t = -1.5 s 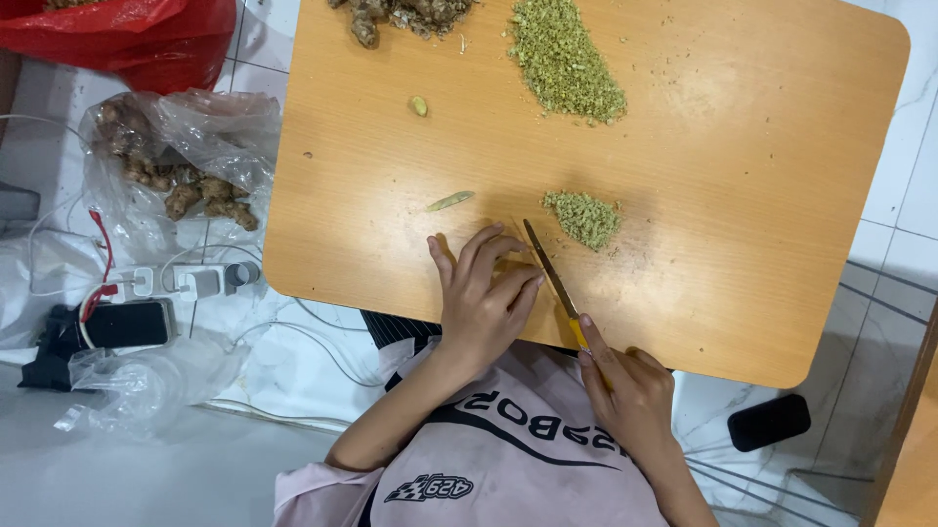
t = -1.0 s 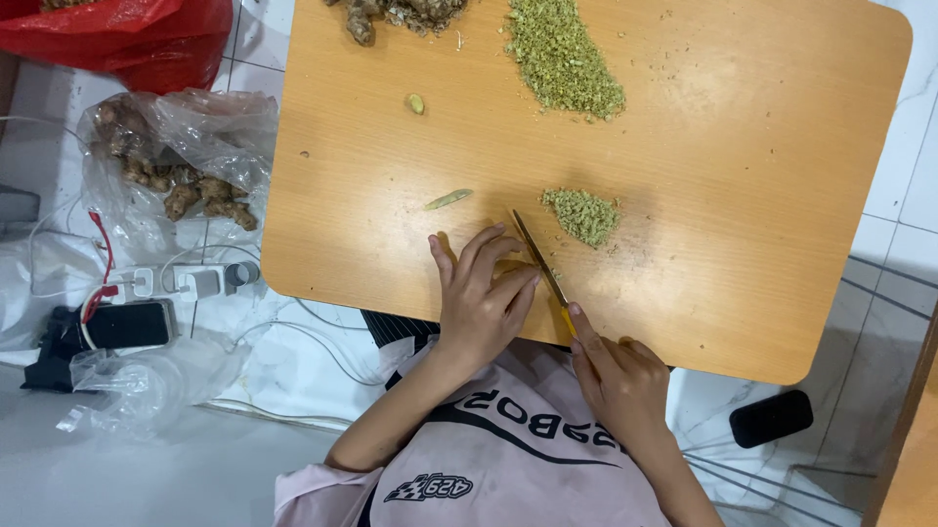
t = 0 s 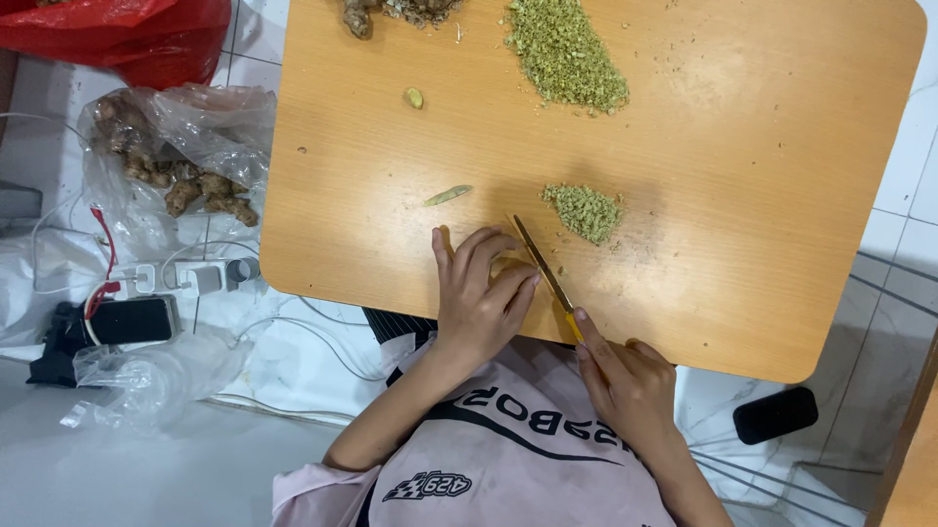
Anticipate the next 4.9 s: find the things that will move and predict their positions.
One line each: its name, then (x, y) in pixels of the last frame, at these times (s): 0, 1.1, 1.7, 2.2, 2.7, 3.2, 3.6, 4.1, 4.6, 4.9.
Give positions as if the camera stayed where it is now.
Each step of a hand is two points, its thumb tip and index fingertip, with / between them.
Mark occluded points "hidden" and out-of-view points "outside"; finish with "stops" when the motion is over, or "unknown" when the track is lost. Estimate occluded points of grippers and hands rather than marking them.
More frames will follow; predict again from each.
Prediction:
yellow-handled knife: (557, 290) (565, 296) (550, 281) (567, 300) (562, 299) (566, 274) (602, 310) (571, 309) (563, 299) (561, 299)
left hand: (537, 275)/(533, 273) (534, 274)/(532, 273) (536, 276)/(530, 276) (541, 280)/(536, 276) (541, 276)/(535, 273) (542, 277)/(537, 274) (542, 270)/(544, 261) (504, 289)/(507, 281) (519, 289)/(529, 272) (523, 282)/(532, 269)
right hand: (588, 346)/(584, 309) (590, 354)/(589, 316) (579, 331)/(574, 294) (590, 356)/(591, 318) (589, 357)/(589, 319) (594, 330)/(590, 290) (628, 367)/(629, 332) (600, 362)/(595, 325) (593, 350)/(586, 319) (591, 350)/(583, 316)

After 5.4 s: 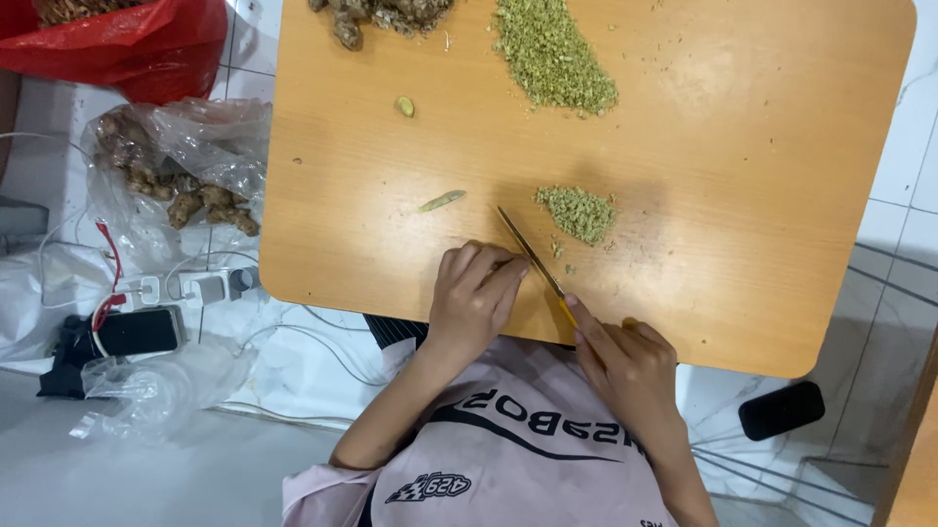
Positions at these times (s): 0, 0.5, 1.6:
yellow-handled knife: (551, 281) (534, 260) (550, 288)
left hand: (523, 269)/(526, 258) (523, 264)/(527, 263) (498, 275)/(511, 255)
right hand: (586, 329)/(575, 295) (564, 305)/(547, 277) (581, 338)/(575, 305)

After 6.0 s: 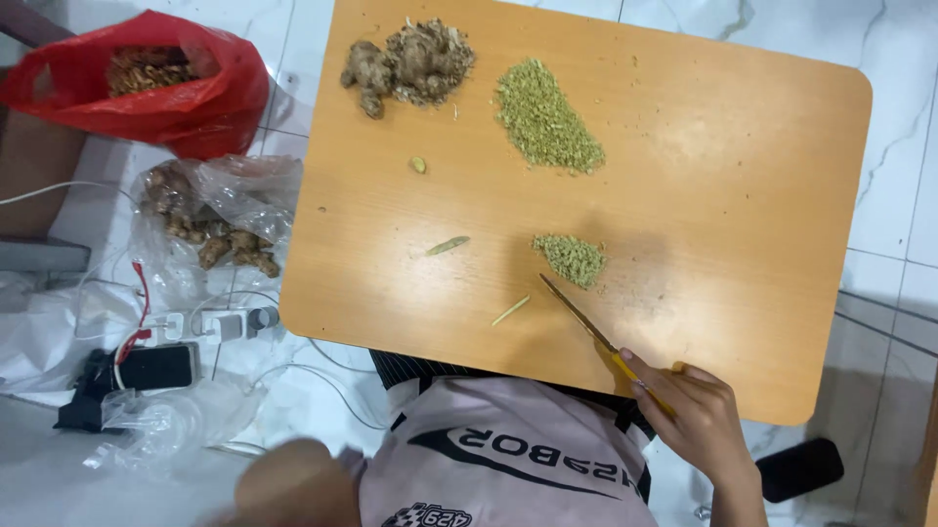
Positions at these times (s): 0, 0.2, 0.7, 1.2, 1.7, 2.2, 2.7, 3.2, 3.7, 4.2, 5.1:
yellow-handled knife: (601, 338) (604, 320) (579, 335) (553, 327) (552, 326) (551, 324) (551, 327) (537, 316) (521, 302) (529, 306) (537, 321)
right hand: (642, 387)/(632, 355) (641, 374)/(635, 346) (611, 380)/(605, 350) (588, 376)/(581, 345) (587, 374)/(580, 344) (584, 371)/(578, 341) (583, 376)/(576, 343) (572, 359)/(562, 330) (557, 346)/(540, 331) (564, 348)/(547, 325) (567, 373)/(558, 337)

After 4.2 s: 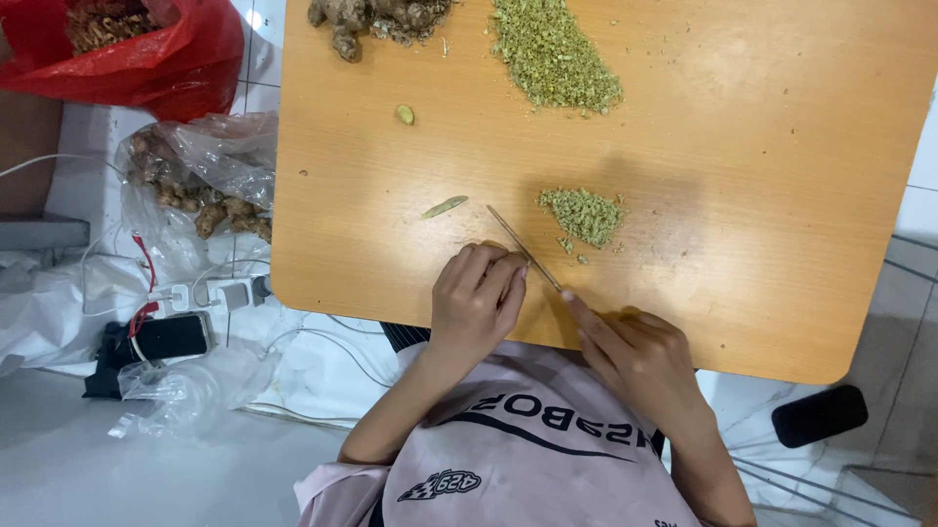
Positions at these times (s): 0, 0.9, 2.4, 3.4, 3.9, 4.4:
left hand: (523, 262)/(526, 264) (508, 278)/(517, 261) (525, 268)/(531, 249) (520, 268)/(533, 234) (529, 271)/(534, 234) (506, 271)/(534, 242)
right hand: (586, 322)/(568, 297) (588, 347)/(579, 309) (588, 341)/(581, 302) (591, 342)/(583, 303) (593, 341)/(584, 303) (600, 329)/(575, 301)

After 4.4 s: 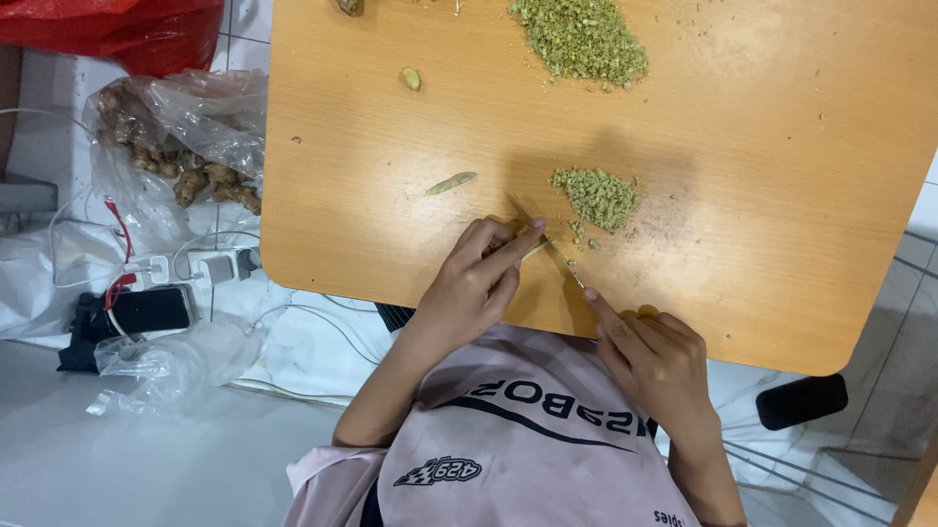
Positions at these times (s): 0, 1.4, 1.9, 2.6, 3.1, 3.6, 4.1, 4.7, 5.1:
thin ginger strip: (531, 252) (532, 250) (531, 250) (531, 249) (530, 248) (526, 245) (529, 246) (522, 240) (528, 233)
left hand: (515, 257)/(548, 227) (519, 257)/(539, 208) (519, 257)/(538, 209) (519, 256)/(535, 206) (517, 255)/(535, 207) (514, 254)/(531, 203) (513, 253)/(537, 199) (506, 248)/(530, 197) (516, 233)/(539, 200)

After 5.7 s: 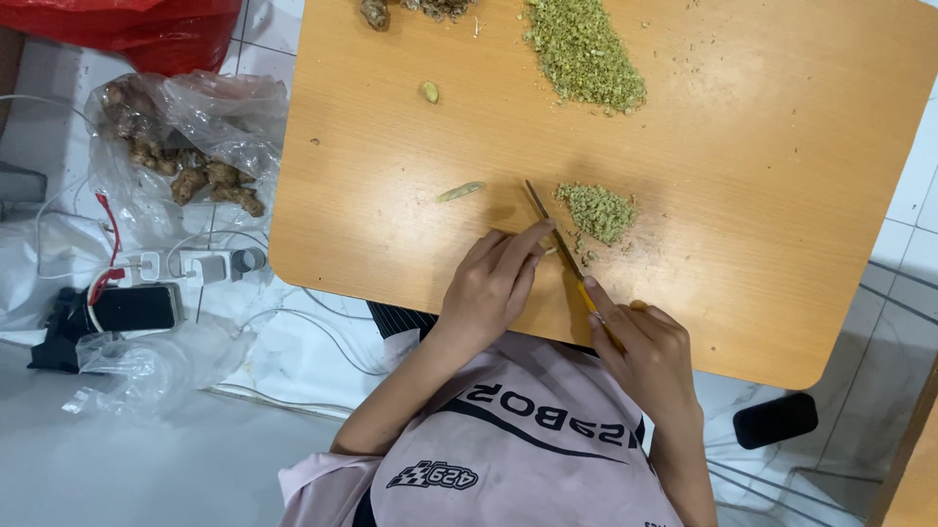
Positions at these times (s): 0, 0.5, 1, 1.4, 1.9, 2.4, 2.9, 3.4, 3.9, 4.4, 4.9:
yellow-handled knife: (569, 259) (570, 269) (567, 268) (563, 264) (563, 266) (587, 283) (590, 292) (579, 298) (574, 306) (581, 318) (580, 314)
left hand: (533, 252)/(553, 222) (535, 254)/(553, 227) (531, 256)/(566, 235) (529, 259)/(565, 242) (535, 257)/(555, 232) (536, 266)/(545, 245) (538, 278)/(556, 256) (537, 268)/(542, 254) (539, 266)/(544, 255) (549, 278)/(559, 262) (548, 277)/(561, 254)
right hand: (600, 314)/(586, 282) (593, 327)/(584, 292) (593, 327)/(583, 293) (588, 323)/(578, 290) (594, 329)/(582, 293) (608, 346)/(605, 309) (608, 358)/(607, 321) (602, 364)/(600, 326) (597, 367)/(595, 330) (605, 378)/(603, 343) (605, 378)/(601, 342)

